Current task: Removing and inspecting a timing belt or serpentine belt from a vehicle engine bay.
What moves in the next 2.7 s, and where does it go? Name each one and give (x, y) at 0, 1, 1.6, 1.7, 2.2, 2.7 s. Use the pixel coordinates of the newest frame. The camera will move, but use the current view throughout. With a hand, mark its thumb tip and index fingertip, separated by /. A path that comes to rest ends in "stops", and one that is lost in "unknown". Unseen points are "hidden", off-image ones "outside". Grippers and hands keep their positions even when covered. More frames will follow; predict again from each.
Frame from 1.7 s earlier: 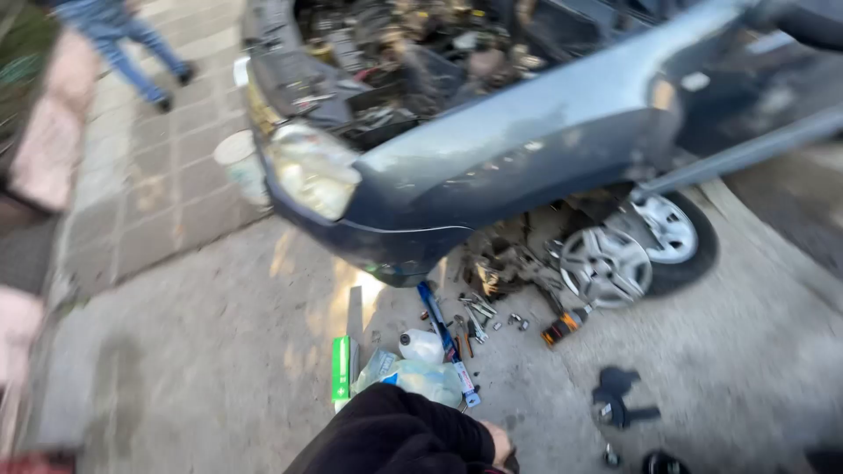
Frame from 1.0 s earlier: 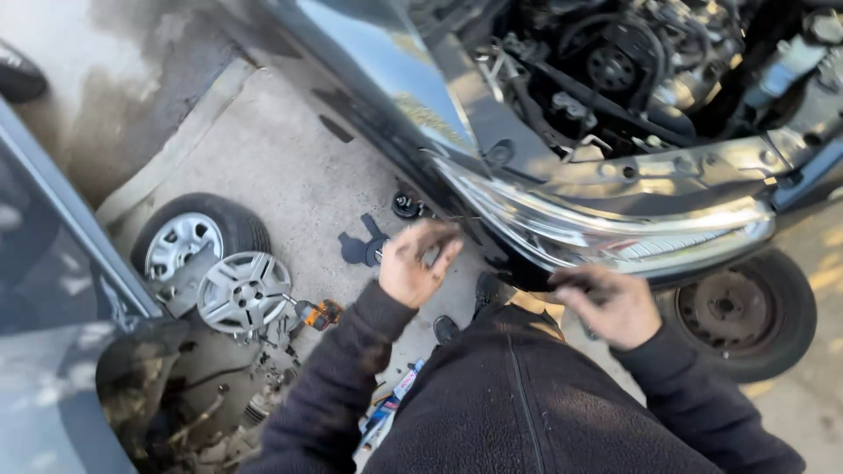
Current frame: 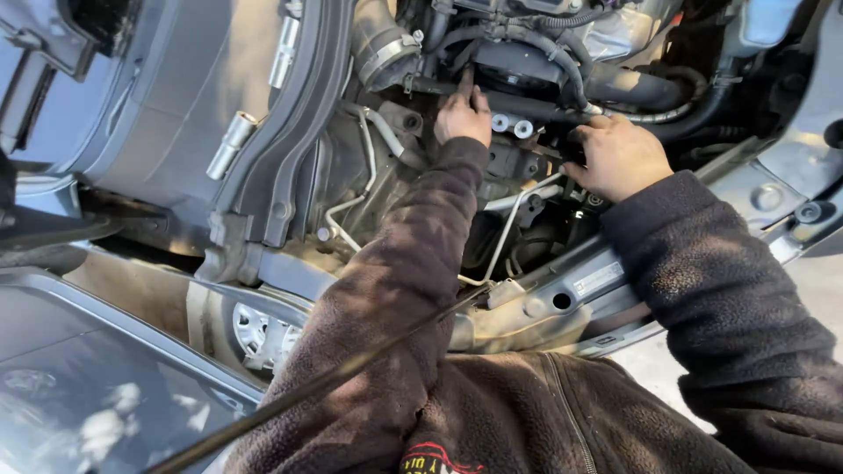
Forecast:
black toothed timing belt: (507, 58) (510, 59) (487, 68) (489, 71) hidden hidden
left hand: (477, 85)/(468, 68) (476, 79)/(468, 76) (458, 83)/(444, 58) (459, 83)/(448, 57) (472, 78)/(460, 74) (488, 89)/(481, 97)
right hand: (568, 166)/(584, 136) (573, 154)/(594, 116) (566, 157)/(583, 120) stops

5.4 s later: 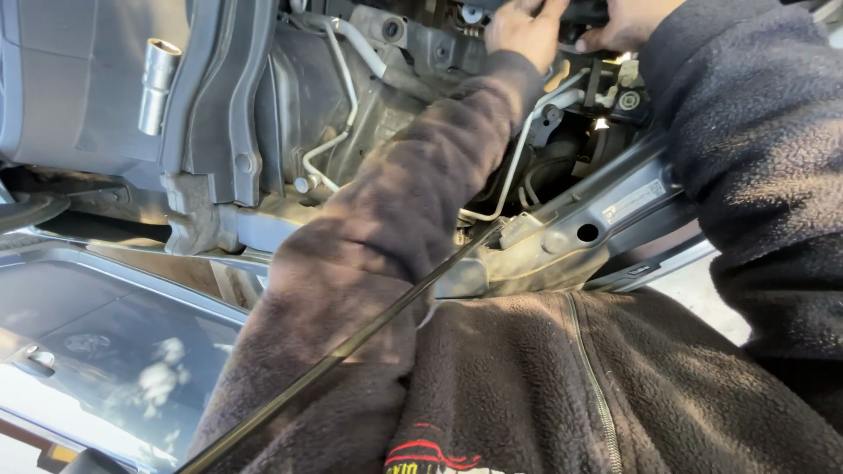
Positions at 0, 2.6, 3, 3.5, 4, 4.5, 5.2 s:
black toothed timing belt: hidden (537, 14) (461, 69) (532, 107) (521, 62) (488, 69) (447, 84)
left hand: outside/(547, 2) (523, 44)/(517, 7) (351, 124)/(298, 41) (421, 163)/(402, 81) (404, 105)/(365, 26) (334, 22)/(373, 51) (491, 122)/outside

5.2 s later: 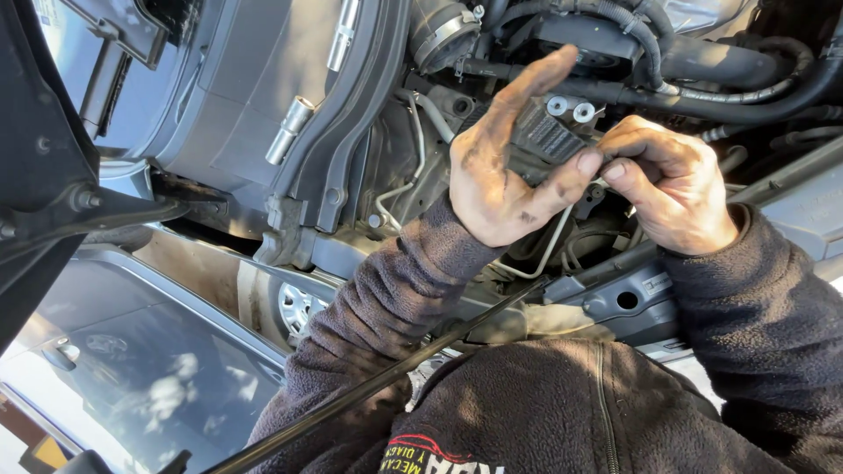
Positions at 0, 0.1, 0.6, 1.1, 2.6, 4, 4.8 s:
black toothed timing belt: (553, 137) (554, 136) (564, 133) (554, 129) (555, 122) (561, 126) (577, 143)
left hand: (595, 167)/(550, 68) (591, 161)/(560, 81) (595, 157)/(575, 88) (588, 159)/(570, 92) (582, 147)/(549, 72) (579, 145)/(552, 91) (603, 167)/(580, 74)
right hand: (605, 171)/(605, 165) (602, 171)/(601, 160) (600, 162)/(596, 156) (594, 169)/(592, 165) (601, 172)/(595, 172) (591, 160)/(588, 164) (655, 147)/(622, 115)

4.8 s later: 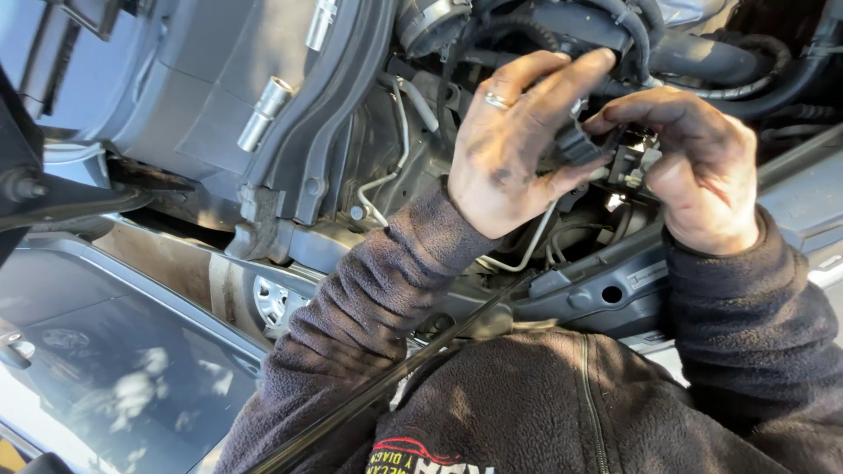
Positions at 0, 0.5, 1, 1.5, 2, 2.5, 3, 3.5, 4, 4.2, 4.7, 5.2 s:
black toothed timing belt: (573, 138) (589, 128) (593, 133) (592, 131) (592, 129) (593, 130) (592, 132) (605, 117) (587, 63) (621, 65) (597, 84) (591, 92)
left hand: (596, 164)/(580, 66) (619, 177)/(573, 54) (615, 172)/(591, 85) (609, 167)/(590, 80) (611, 168)/(585, 86) (614, 166)/(593, 92) (611, 170)/(594, 91) (564, 130)/(582, 57) (518, 99)/(515, 47) (550, 145)/(554, 62) (520, 122)/(527, 64) (521, 137)/(531, 71)
right hand: (655, 146)/(619, 110) (637, 146)/(620, 128) (632, 142)/(617, 134) (623, 138)/(619, 130) (623, 137)/(616, 126) (625, 138)/(612, 122) (625, 138)/(612, 122) (661, 121)/(653, 105) (661, 83)/(690, 61) (739, 22)/(788, 25) (665, 81)/(728, 61) (664, 86)/(722, 60)

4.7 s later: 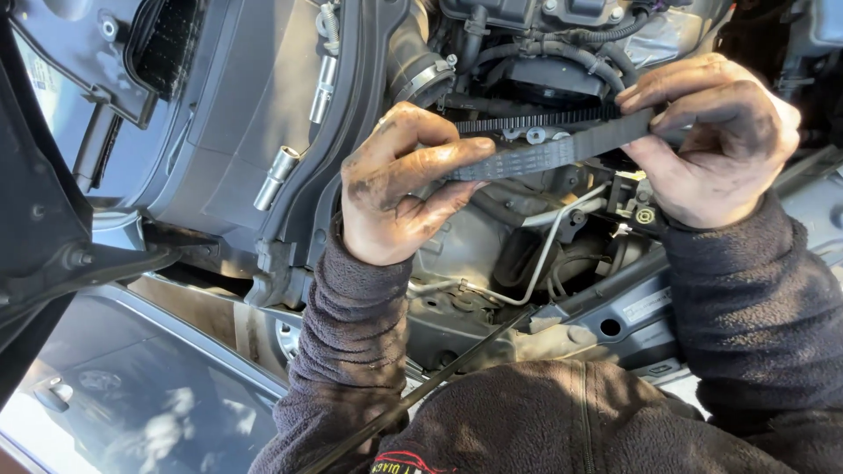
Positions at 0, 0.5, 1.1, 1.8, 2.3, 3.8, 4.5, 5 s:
black toothed timing belt: (553, 147) (550, 154) (556, 160) (579, 149) (647, 135) (624, 152) (652, 134) (835, 401)
left hand: (488, 184)/(484, 141) (490, 196)/(488, 146) (493, 188)/(494, 144) (501, 193)/(491, 146) (483, 197)/(474, 155) (475, 205)/(466, 159) (540, 204)/(538, 148) (446, 389)/(436, 371)
right hand: (618, 138)/(671, 119) (619, 142)/(666, 118) (609, 191)/(634, 141) (635, 166)/(662, 121) (816, 128)/(829, 96) (769, 159)/(800, 114) outside unknown

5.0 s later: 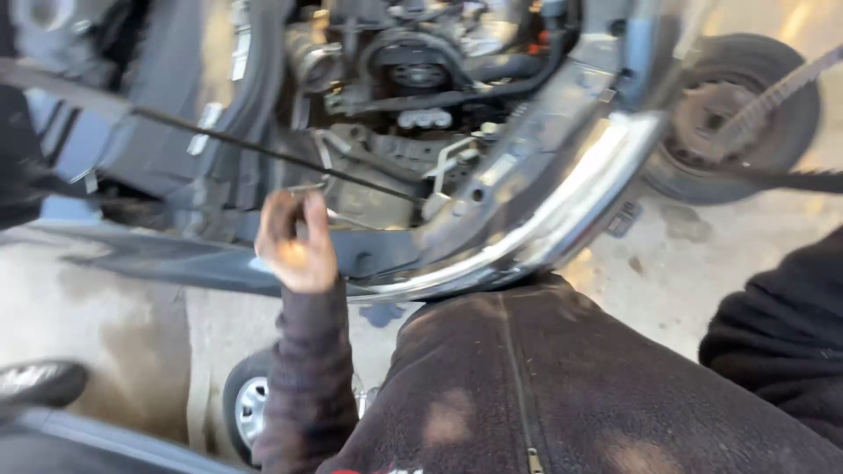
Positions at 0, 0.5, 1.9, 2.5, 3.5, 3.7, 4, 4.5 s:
black toothed timing belt: (576, 160) (755, 307) outside outside outside outside outside outside
left hand: (325, 194)/(320, 194) (609, 353)/(626, 301) outside outside outside outside outside outside

